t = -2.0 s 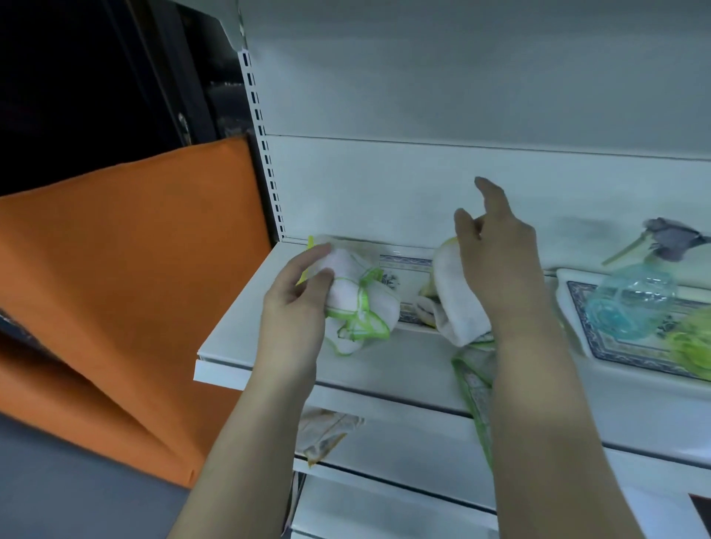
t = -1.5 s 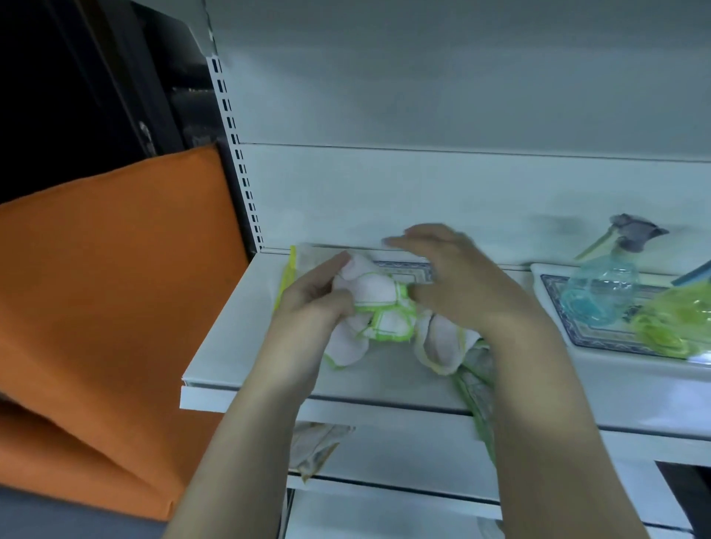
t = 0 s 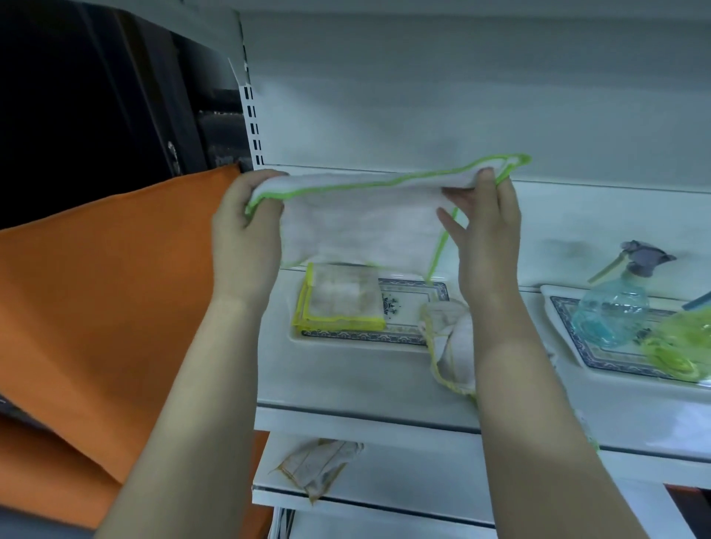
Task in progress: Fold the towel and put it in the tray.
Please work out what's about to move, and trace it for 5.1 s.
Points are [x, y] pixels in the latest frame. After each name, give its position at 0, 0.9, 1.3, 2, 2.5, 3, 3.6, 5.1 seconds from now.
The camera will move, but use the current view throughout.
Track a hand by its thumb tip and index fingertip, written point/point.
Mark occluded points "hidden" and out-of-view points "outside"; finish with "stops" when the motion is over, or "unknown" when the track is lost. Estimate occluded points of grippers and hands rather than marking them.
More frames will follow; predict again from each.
white towel with bright green trim: [367, 217] [367, 306] [364, 311] [315, 302] [318, 314] [320, 304] [338, 280] [336, 289]
white towel with yellow trim: [450, 347] [450, 347] [450, 347] [450, 347] [450, 347] [450, 347] [450, 347] [484, 323]
left hand: [274, 204]/[288, 181] [298, 268]/[288, 249] [301, 308]/[286, 290] [282, 326]/[291, 329] [290, 324]/[288, 334] [292, 322]/[284, 341] [309, 276]/[303, 258] [391, 314]/[411, 267]
right hand: [484, 172]/[462, 179] [435, 264]/[438, 283] [426, 316]/[418, 325] [332, 312]/[313, 263] [345, 312]/[347, 308] [338, 291]/[334, 294] [366, 277]/[365, 278] [546, 280]/[535, 269]

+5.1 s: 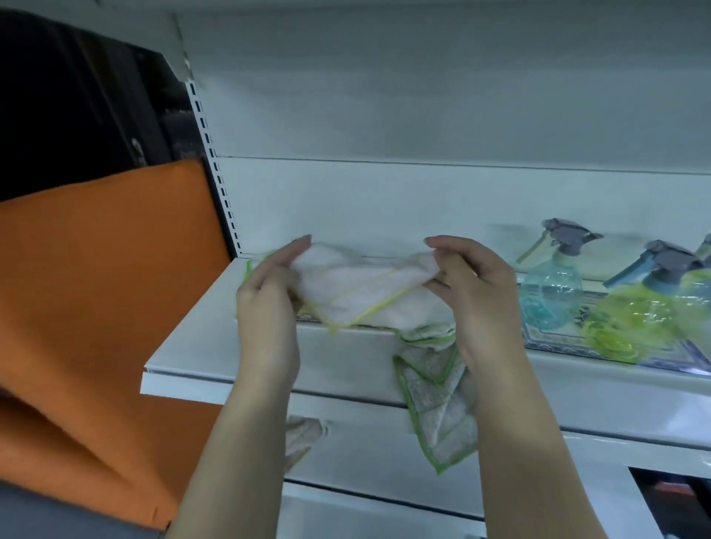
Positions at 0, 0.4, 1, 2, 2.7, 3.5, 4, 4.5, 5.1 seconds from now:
white towel with yellow trim: [361, 289] [345, 321] [348, 252] [343, 328] [333, 327] [316, 342] [334, 293] [358, 297] [368, 280]
left hand: [290, 285]/[310, 241] [272, 297]/[294, 300] [307, 251]/[316, 242] [280, 312]/[274, 324] [282, 318]/[273, 349] [290, 332]/[280, 340] [317, 291]/[317, 286] [330, 278]/[317, 243] [388, 300]/[394, 295]
right hand: [442, 253]/[426, 242] [409, 271]/[405, 274] [418, 264]/[425, 260] [395, 292]/[403, 278] [380, 275]/[382, 278] [332, 313]/[341, 317] [353, 265]/[349, 264] [382, 269]/[385, 268] [439, 299]/[439, 290]

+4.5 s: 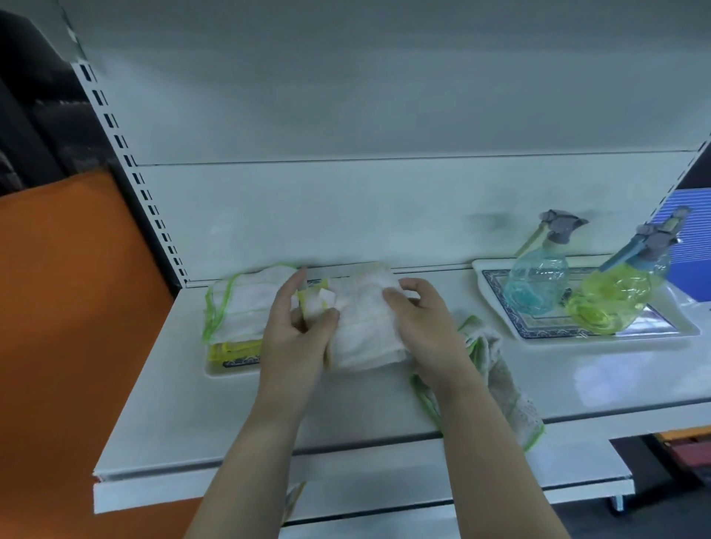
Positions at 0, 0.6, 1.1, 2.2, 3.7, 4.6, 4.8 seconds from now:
white towel with yellow trim: [361, 319] [359, 296] stops
grey striped towel with green trim: [500, 383] [500, 383] [499, 408] [632, 474] [423, 384] [376, 388] [329, 419]
left hand: [332, 308]/[309, 267] [396, 318]/[400, 310] [440, 353]/[433, 350] [381, 266]/[408, 258] [274, 362]/[287, 368] [292, 373]/[293, 406] [238, 369]/[270, 397]
right hand: [388, 286]/[388, 283] [444, 304]/[439, 293] [491, 340]/[487, 329] [468, 347]/[498, 344] [457, 327]/[446, 335] [400, 308]/[396, 301] [266, 353]/[302, 371]

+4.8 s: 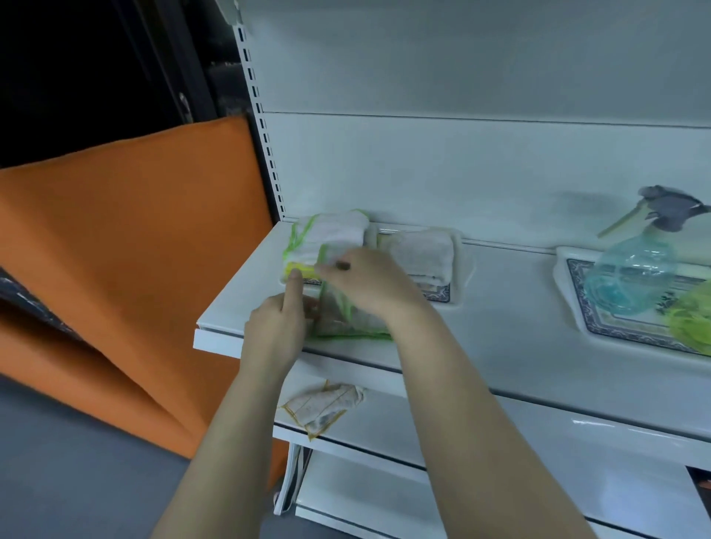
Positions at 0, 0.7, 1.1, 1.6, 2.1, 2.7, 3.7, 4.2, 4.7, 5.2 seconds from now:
grey striped towel with green trim: [347, 315] [356, 298] [404, 258] [491, 263] stops
striped towel with orange trim: [322, 407] [322, 407] [322, 407] [322, 407] [322, 407] [322, 407] [322, 407] [322, 407] [329, 416] [338, 404]
white tray with blue pattern: [375, 253] [375, 253] [375, 253] [371, 259] [386, 263] [442, 272] stops
left hand: [294, 269]/[318, 308] [325, 276]/[310, 299] [369, 251]/[372, 230] [312, 222]/[293, 205] [319, 250]/[296, 231] [384, 280]/[377, 238] [294, 439]/[313, 411] [241, 521]/[262, 486] [314, 432]/[316, 405] [333, 415]/[323, 399]
right hand: [317, 263]/[342, 285] [355, 267]/[361, 275] [418, 231]/[412, 222] [455, 256]/[451, 270] [458, 283]/[460, 285] [515, 299]/[511, 298] [347, 443]/[332, 428] [279, 517]/[267, 505] [344, 438]/[346, 422] [351, 431]/[355, 414]

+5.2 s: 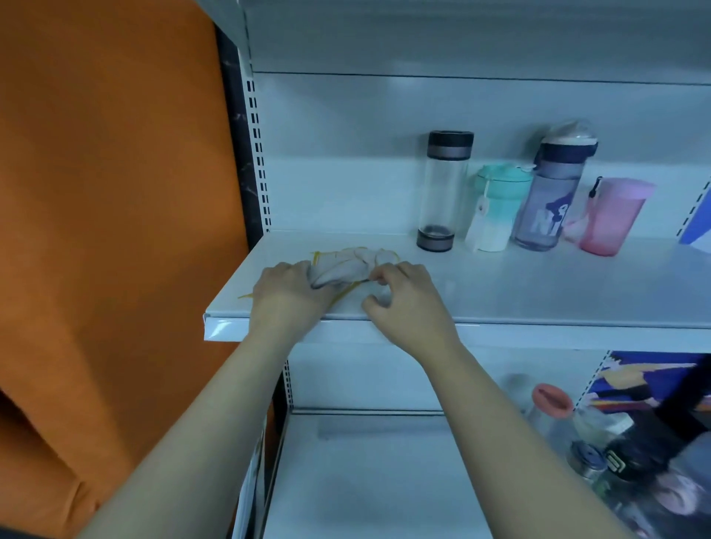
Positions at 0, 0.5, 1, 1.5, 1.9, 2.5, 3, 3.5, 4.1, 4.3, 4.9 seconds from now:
striped towel with orange trim: [342, 270] [337, 269] hidden hidden outside outside outside outside outside outside outside
left hand: [339, 277]/[313, 278] [321, 239]/[287, 186] unknown
right hand: [373, 295]/[373, 278] [328, 297]/[327, 267] unknown

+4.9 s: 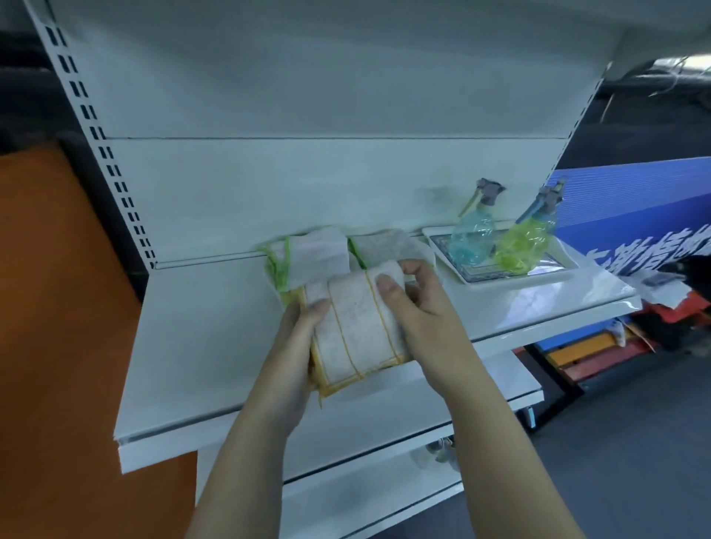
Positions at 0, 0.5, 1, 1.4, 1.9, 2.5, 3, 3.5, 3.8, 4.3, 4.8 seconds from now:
striped towel with orange trim: [355, 328] [388, 272] [392, 240] [387, 248] stops
blue spray bottle: [473, 233] [473, 233] [473, 233] [473, 233] [481, 232] [476, 224] [487, 224] [496, 224] [502, 224] [524, 217] [524, 217]
yellow spray bottle with blue trigger: [523, 243] [523, 243] [523, 243] [523, 243] [523, 243] [532, 222] [553, 210] [593, 200] stops
white tray with blue pattern: [502, 255] [502, 255] [502, 255] [502, 255] [502, 255] [502, 255] [502, 255] [502, 255] [502, 255] [514, 246] [518, 244]
left hand: [331, 298]/[328, 283] [386, 262]/[355, 231] [411, 246]/[406, 217] [455, 246]/[448, 229] [490, 240]/[462, 220] [497, 233]/[459, 215] [496, 236]/[449, 200] [487, 248]/[443, 212] [487, 249]/[455, 224] [495, 245]/[463, 228] [489, 242]/[464, 218]
right hand: [381, 275]/[384, 273] [429, 255]/[425, 237] [429, 246]/[429, 255] [487, 258]/[479, 261] [547, 237]/[560, 223] [514, 231]/[529, 213] [513, 236]/[526, 222] [533, 224]/[552, 202] [530, 221]/[549, 206] [559, 249]/[564, 258] [547, 229]/[543, 236]

